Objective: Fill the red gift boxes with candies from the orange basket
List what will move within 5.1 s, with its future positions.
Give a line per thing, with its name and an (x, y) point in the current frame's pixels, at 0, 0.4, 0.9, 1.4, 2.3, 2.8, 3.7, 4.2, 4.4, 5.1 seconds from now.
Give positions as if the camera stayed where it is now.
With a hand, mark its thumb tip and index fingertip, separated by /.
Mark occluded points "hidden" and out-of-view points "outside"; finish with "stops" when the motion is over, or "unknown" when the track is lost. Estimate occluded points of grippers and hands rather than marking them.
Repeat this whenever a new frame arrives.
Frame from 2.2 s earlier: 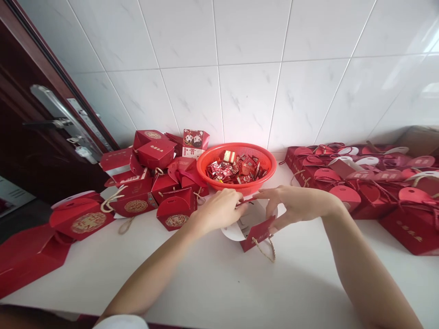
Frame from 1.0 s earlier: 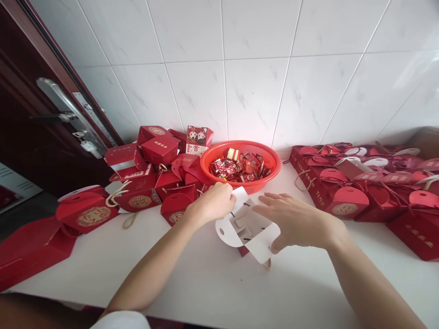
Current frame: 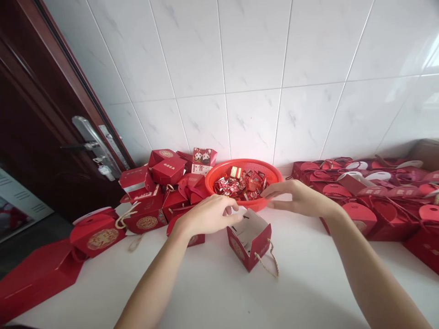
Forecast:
handful of red wrapped candies: hidden hidden (253, 181) (257, 176) (262, 168) (263, 169) (266, 166) (265, 167) (263, 170) (269, 165)
left hand: (241, 213)/(236, 214) (234, 191)/(233, 183) (250, 175)/(243, 176) (246, 164)/(251, 169) (253, 171)/(254, 162) (237, 192)/(238, 186) (246, 176)/(247, 168) (240, 172)/(244, 170) (242, 174)/(251, 168) (237, 195)/(242, 189)
right hand: (266, 205)/(258, 200) (249, 183)/(247, 184) (246, 177)/(248, 177) (252, 173)/(260, 172) (252, 170)/(253, 169) (254, 167)/(254, 169) (258, 163)/(258, 165) (256, 164)/(256, 166) (255, 166)/(255, 166) (261, 162)/(264, 163)

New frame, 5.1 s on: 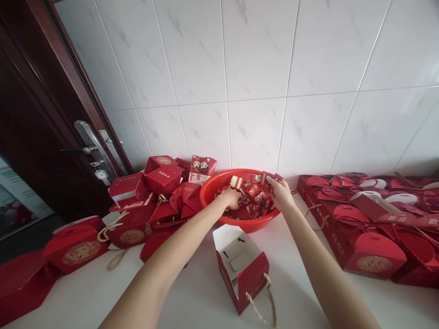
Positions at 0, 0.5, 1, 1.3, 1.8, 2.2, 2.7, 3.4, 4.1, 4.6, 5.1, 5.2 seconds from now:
red gift box with rope handles: (241, 270) (241, 270) (241, 270) (241, 270) (241, 270) (241, 270) (241, 270) (241, 270) (249, 278) (250, 280) stops
handful of red wrapped candies: (272, 179) (272, 179) (272, 178) (272, 178) (273, 179) (272, 180) (273, 180) (271, 198) (251, 239) (246, 230) (254, 234) (254, 234)
left hand: (236, 210)/(242, 203) (244, 196)/(248, 199) (249, 208)/(257, 201) (241, 195)/(245, 194) (243, 220)/(245, 216) (250, 214)/(253, 208) (255, 206)/(254, 209) (232, 229)/(231, 229) (218, 274)/(228, 242) unknown
right hand: (263, 175)/(266, 177) (264, 175)/(268, 177) (264, 175)/(268, 177) (265, 174)/(269, 177) (264, 175)/(268, 178) (263, 175)/(267, 178) (263, 175)/(267, 179) (254, 201)/(253, 204) (243, 244)/(253, 254) (224, 244)/(235, 233) (241, 250)/(250, 244) (247, 252)/(257, 247)

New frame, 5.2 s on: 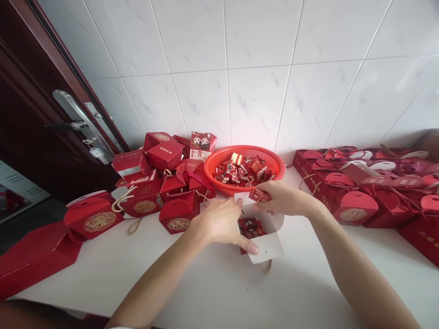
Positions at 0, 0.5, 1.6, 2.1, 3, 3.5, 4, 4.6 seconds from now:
handful of red wrapped candies: (259, 195) (257, 220) (252, 230) (252, 230) hidden hidden hidden hidden
left hand: (260, 254)/(241, 215) (255, 255)/(244, 214) (246, 222)/(228, 227) (236, 230)/(237, 223) (247, 258)/(251, 240) (256, 232)/(266, 203) (258, 233)/(255, 216) (246, 214)/(250, 216)
right hand: (253, 210)/(261, 206) (255, 216)/(269, 218) (276, 232)/(273, 216) (277, 224)/(285, 220) (272, 226)/(276, 214) (274, 236)/(265, 227) (276, 221)/(284, 242) (278, 236)/(282, 233)

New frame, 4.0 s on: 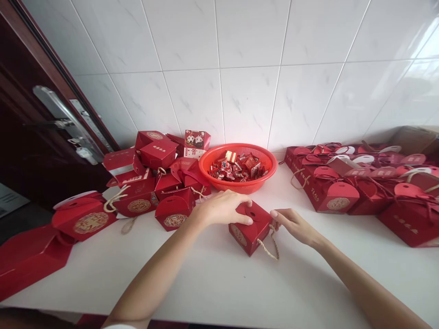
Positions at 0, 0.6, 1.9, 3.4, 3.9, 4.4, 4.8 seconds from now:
red gift box with rope handles: (251, 227) (251, 226) (271, 216) (428, 217) (370, 214) stops
left hand: (253, 223)/(249, 209) (241, 207)/(245, 209) (261, 183)/(261, 157) (286, 240)/(272, 242) (284, 242)/(272, 244) (280, 236)/(271, 236) (165, 194)/(167, 189)
right hand: (269, 211)/(276, 231) (271, 225)/(275, 222) (262, 191)/(268, 183) (405, 185)/(415, 186) (399, 199)/(417, 204) (367, 213)/(375, 217) (301, 206)/(302, 212)

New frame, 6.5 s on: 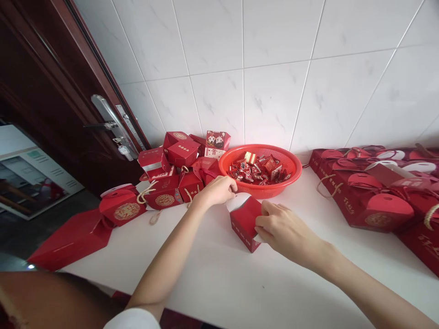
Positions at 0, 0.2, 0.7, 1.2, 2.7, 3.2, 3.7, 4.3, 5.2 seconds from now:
red gift box with rounded flaps: (248, 224) (249, 224) (258, 225) (262, 224) (261, 218) stops
handful of red and gold wrapped candies: hidden hidden hidden hidden hidden hidden (272, 162) (276, 153) (276, 156)
left hand: (231, 196)/(233, 198) (230, 196)/(238, 201) (240, 198)/(248, 201) (244, 222)/(244, 216) (246, 169)/(243, 171) (249, 192)/(262, 184) (263, 173)/(266, 164) (266, 164)/(265, 157) (263, 160)/(265, 151)
right hand: (264, 223)/(270, 238) (265, 224)/(275, 242) (267, 227)/(259, 197) (273, 226)/(268, 194) (280, 157)/(280, 161) (266, 162)/(267, 163) (267, 160)/(268, 160) (271, 150)/(275, 156) (273, 151)/(275, 154)

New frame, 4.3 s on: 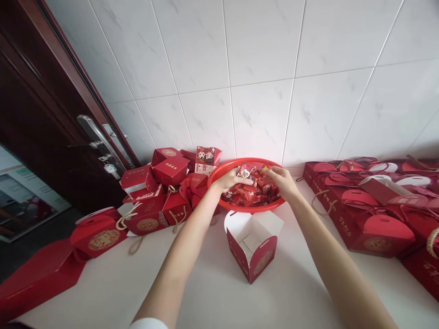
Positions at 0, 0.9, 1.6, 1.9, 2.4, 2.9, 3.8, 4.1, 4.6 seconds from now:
left hand: (255, 184)/(255, 175) (252, 179)/(256, 168) (249, 177)/(254, 167) (253, 179)/(253, 169) (253, 179)/(252, 177) (247, 183)/(254, 183) (259, 202)/(250, 201) (257, 202)/(257, 192) (258, 183)/(254, 174)

